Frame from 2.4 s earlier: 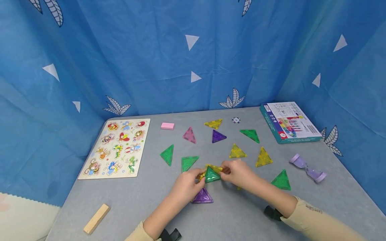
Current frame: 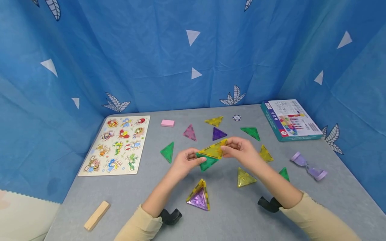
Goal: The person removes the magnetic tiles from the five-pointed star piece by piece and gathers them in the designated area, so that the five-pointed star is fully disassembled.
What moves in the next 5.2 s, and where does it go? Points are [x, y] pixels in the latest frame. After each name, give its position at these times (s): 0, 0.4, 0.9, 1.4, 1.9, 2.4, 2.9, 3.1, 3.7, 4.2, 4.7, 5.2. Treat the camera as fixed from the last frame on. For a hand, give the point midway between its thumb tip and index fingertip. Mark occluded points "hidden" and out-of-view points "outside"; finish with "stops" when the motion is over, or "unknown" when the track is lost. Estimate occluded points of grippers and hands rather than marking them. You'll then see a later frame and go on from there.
green triangular magnetic tile: [207, 162] [183, 165] [169, 183] [165, 180] stops
yellow right-triangle magnetic tile: [214, 151] [221, 145] [217, 162] stops
yellow triangular magnetic tile: [197, 189] [197, 189] [197, 189] [197, 189] [198, 185] [200, 186] [200, 189] [198, 188] [164, 133] [160, 133] stops
yellow triangular magnetic tile: [206, 194] [206, 194] [206, 194] [206, 194] [206, 194] [209, 191] [210, 189] [210, 188] [220, 188] [221, 189] [221, 189] [230, 171]
purple triangular magnetic tile: [199, 200] [199, 200] [199, 200] [199, 200] [199, 200] [205, 203] [215, 205] [215, 204] [219, 204] [219, 204] [220, 203] [211, 181]
left hand: [204, 159] [182, 162] [167, 179] [176, 171] [201, 190] [201, 192] [200, 192] [198, 188] [160, 129] [154, 129] [208, 186] [207, 179]
right hand: [222, 149] [226, 142] [218, 157] [221, 158] [204, 192] [207, 195] [210, 191] [211, 190] [218, 188] [219, 190] [220, 187] [233, 169]

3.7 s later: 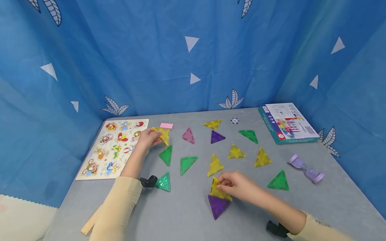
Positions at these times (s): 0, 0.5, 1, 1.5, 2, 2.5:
yellow triangular magnetic tile: [218, 190] [219, 192] [219, 191] [228, 173] [241, 195] [232, 208]
purple triangular magnetic tile: [218, 206] [218, 206] [218, 205] [210, 183] [191, 193] [192, 200]
left hand: [159, 132] [152, 132] [206, 188] [206, 181] [197, 186] [200, 195]
right hand: [217, 190] [217, 192] [218, 189] [231, 171] [237, 190] [225, 207]

